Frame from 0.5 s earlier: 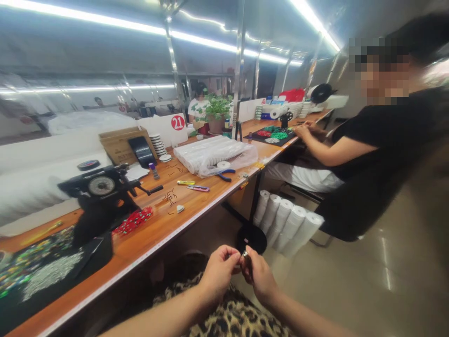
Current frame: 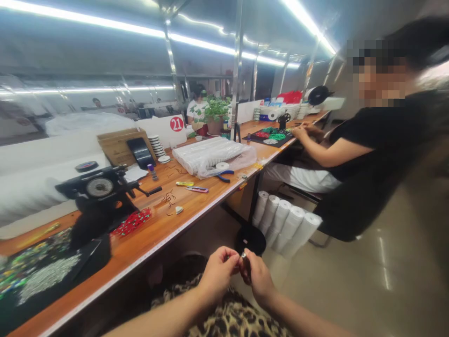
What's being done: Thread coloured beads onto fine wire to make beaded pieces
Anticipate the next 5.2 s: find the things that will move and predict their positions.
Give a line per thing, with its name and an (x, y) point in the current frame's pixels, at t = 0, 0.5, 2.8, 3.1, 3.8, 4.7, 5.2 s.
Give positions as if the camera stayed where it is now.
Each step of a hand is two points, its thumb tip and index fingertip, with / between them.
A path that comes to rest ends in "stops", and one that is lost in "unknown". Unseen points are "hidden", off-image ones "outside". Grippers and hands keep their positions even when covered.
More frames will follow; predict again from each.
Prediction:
small lighter with yellow top: (246, 260) (245, 261) (234, 259) (221, 263) hidden (225, 254) (220, 256)
left hand: (241, 255)/(238, 259) (240, 255)/(238, 260) (205, 252)/(204, 256) (201, 259)/(202, 263) (217, 256)/(218, 260) (210, 255)/(204, 259) (209, 255)/(208, 259)
right hand: (248, 250)/(243, 268) (246, 250)/(239, 266) (237, 245)/(230, 268) (220, 248)/(215, 275) unknown

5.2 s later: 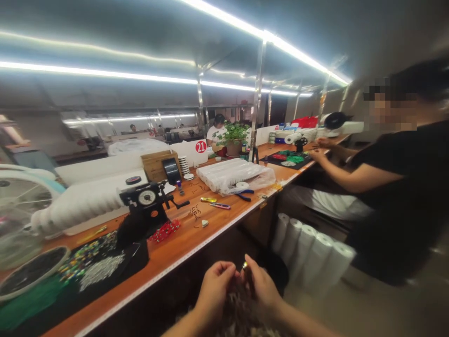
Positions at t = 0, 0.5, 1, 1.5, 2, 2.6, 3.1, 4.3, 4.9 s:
small lighter with yellow top: (246, 270) (245, 271) (245, 272) (246, 274) (245, 270) (245, 266) (242, 265) (239, 267) (238, 265)
left hand: (237, 265)/(235, 270) (237, 265)/(238, 273) (237, 266)/(239, 274) (237, 266)/(239, 274) (235, 263)/(237, 270) (239, 266)/(241, 277) (238, 264)/(238, 266) (236, 262)/(234, 267) (234, 261)/(234, 267)

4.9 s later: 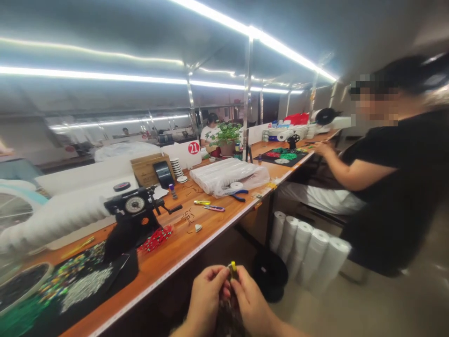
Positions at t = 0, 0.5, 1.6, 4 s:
small lighter with yellow top: (234, 271) hidden (242, 277) hidden
left hand: (229, 267)/(229, 274) (229, 266)/(228, 278) (233, 274)/(236, 283) (207, 306)/(207, 302)

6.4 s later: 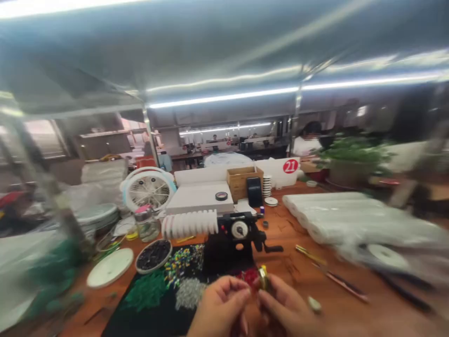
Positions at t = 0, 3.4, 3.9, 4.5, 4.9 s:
small lighter with yellow top: (264, 279) (333, 323) outside outside outside
fine wire with dark cord end: (248, 292) (302, 324) outside outside outside
left hand: (251, 290)/(250, 293) (283, 268)/(291, 287) outside/(321, 322) outside outside
right hand: (260, 290)/(252, 287) outside/(311, 323) unknown

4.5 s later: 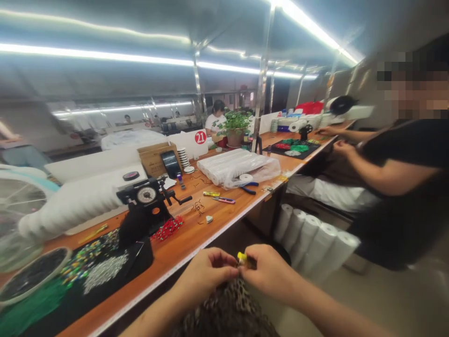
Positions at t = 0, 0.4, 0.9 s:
small lighter with yellow top: (244, 259) (259, 264) (262, 261)
fine wire with dark cord end: (238, 268) (247, 280) (247, 281)
left hand: (238, 271)/(236, 267) (247, 280)/(243, 284) (249, 282)/(240, 291)
right hand: (245, 267)/(253, 273) (252, 279)/(258, 282) (249, 272)/(256, 277)

